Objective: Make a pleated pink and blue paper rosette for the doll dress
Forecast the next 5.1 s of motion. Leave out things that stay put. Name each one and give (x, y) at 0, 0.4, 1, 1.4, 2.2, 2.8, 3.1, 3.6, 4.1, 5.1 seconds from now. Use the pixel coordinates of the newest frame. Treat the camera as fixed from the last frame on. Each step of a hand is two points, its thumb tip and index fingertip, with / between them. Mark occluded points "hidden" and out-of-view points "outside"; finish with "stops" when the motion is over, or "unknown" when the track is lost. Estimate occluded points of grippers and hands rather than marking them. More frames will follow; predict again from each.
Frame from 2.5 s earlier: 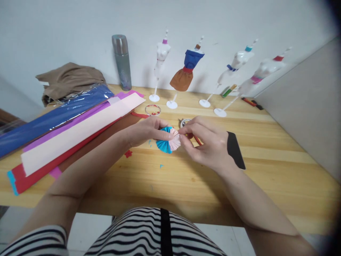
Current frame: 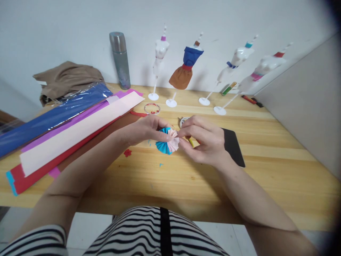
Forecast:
pink and blue pleated paper rosette: (167, 141) (167, 143) (169, 134) (168, 136) (167, 132) (166, 131) (166, 132) (167, 132) (166, 131) (168, 136)
left hand: (175, 144)/(171, 141) (173, 147)/(170, 145) (178, 137)/(173, 135) (177, 140)/(171, 138) (177, 136)/(171, 135) (176, 133)/(171, 132) (176, 136)/(171, 134) (177, 135)/(170, 135) (176, 134)/(172, 132) (174, 140)/(171, 138)
right hand: (179, 135)/(179, 141) (177, 136)/(171, 136) (180, 134)/(181, 139) (182, 133)/(178, 135) (184, 132)/(178, 136) (182, 133)/(183, 141) (182, 131)/(178, 133) (181, 130)/(180, 137) (182, 130)/(181, 136) (179, 134)/(172, 127)

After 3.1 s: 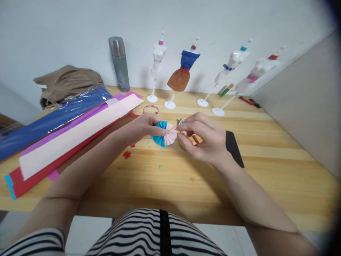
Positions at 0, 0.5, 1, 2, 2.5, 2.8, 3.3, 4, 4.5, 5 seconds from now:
pink and blue pleated paper rosette: (165, 134) (165, 134) (164, 133) (166, 137) (167, 140) (168, 141) (169, 142) (174, 135) (170, 131) (166, 124)
left hand: (174, 138)/(170, 136) (175, 137)/(168, 137) (173, 136)/(170, 133) (172, 142)/(170, 139) (172, 144)/(168, 142) (172, 145)/(168, 144) (173, 149)/(169, 145) (178, 134)/(178, 131) (177, 134)/(173, 133) (177, 128)/(166, 129)
right hand: (180, 133)/(176, 135) (179, 132)/(178, 139) (180, 132)/(179, 138) (177, 136)/(170, 129) (175, 135)/(171, 135) (174, 139)/(173, 138) (170, 142)/(177, 140) (174, 134)/(182, 136) (174, 133)/(178, 129) (174, 129)/(179, 134)

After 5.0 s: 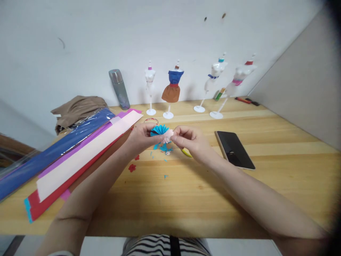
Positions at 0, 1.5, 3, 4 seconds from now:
pink and blue pleated paper rosette: (162, 134) (163, 133) (166, 144) (164, 143)
right hand: (168, 137)/(176, 142) (165, 137)/(169, 141) (161, 141)/(173, 144) (160, 144)/(172, 146)

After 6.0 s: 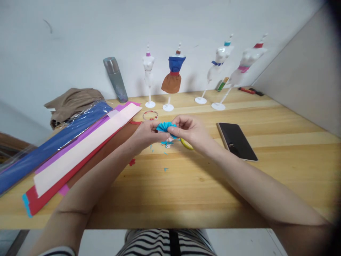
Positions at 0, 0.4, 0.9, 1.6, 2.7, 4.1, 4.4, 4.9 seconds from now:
pink and blue pleated paper rosette: (167, 129) (168, 128) (165, 129) (167, 129) (166, 134) (163, 135) (166, 129) (172, 124)
right hand: (162, 130)/(173, 131) (166, 125)/(174, 128) (164, 129)/(173, 130) (161, 137)/(171, 129) (160, 135)/(168, 132) (163, 137)/(169, 135) (167, 130)/(172, 130) (179, 125)/(178, 131)

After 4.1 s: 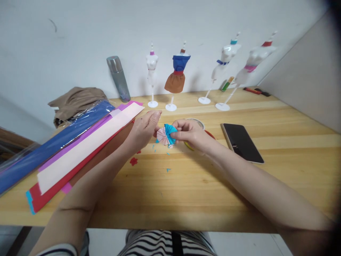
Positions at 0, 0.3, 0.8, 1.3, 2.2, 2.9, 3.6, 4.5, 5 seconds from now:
pink and blue pleated paper rosette: (167, 134) (170, 129) (176, 124) (176, 125) (164, 124) (155, 120) (154, 135) (184, 122) (188, 117)
scissors with yellow and red handles: (192, 140) (192, 140) (192, 140) (192, 140) (192, 140) (192, 140) (190, 141) (204, 138) (213, 136)
left hand: (160, 111)/(163, 115) (162, 110)/(165, 126) (162, 108)/(172, 132) (163, 112)/(168, 124) (168, 124)/(167, 123) (156, 119)/(154, 119) (158, 135)/(152, 134) (186, 123)/(184, 121) (191, 116)/(190, 115)
right hand: (167, 137)/(173, 135) (171, 130)/(176, 130) (184, 125)/(183, 131) (177, 125)/(183, 128) (176, 120)/(180, 122) (191, 135)/(200, 136) (192, 139)/(195, 133) (194, 135)/(194, 124) (194, 136)/(198, 133)

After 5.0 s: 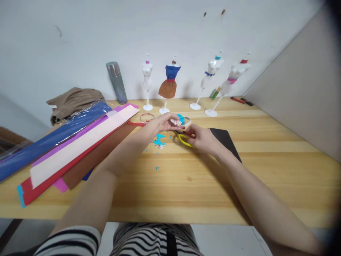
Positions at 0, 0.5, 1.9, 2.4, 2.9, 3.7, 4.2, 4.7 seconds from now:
pink and blue pleated paper rosette: (178, 120) (167, 112) (148, 111) (151, 112) (164, 133) (167, 137) (166, 128) (165, 130)
scissors with yellow and red handles: (186, 134) (196, 129) (161, 127) (157, 127) (157, 125) (163, 126) (178, 117) (175, 116)
white tape roll: (184, 124) (177, 123) (170, 122) (170, 122) (170, 122) (170, 122) hidden hidden
left hand: (180, 120)/(180, 119) (170, 111)/(167, 111) (153, 111)/(149, 111) (157, 114)/(154, 112) (165, 137)/(169, 111) (169, 144)/(169, 112) (167, 133)/(164, 112) unknown
right hand: (182, 138)/(186, 136) (198, 134)/(196, 126) (163, 135)/(164, 130) (162, 130)/(164, 127) (161, 133)/(170, 120) (159, 133)/(168, 124) (169, 120)/(175, 116) (167, 121)/(172, 117)

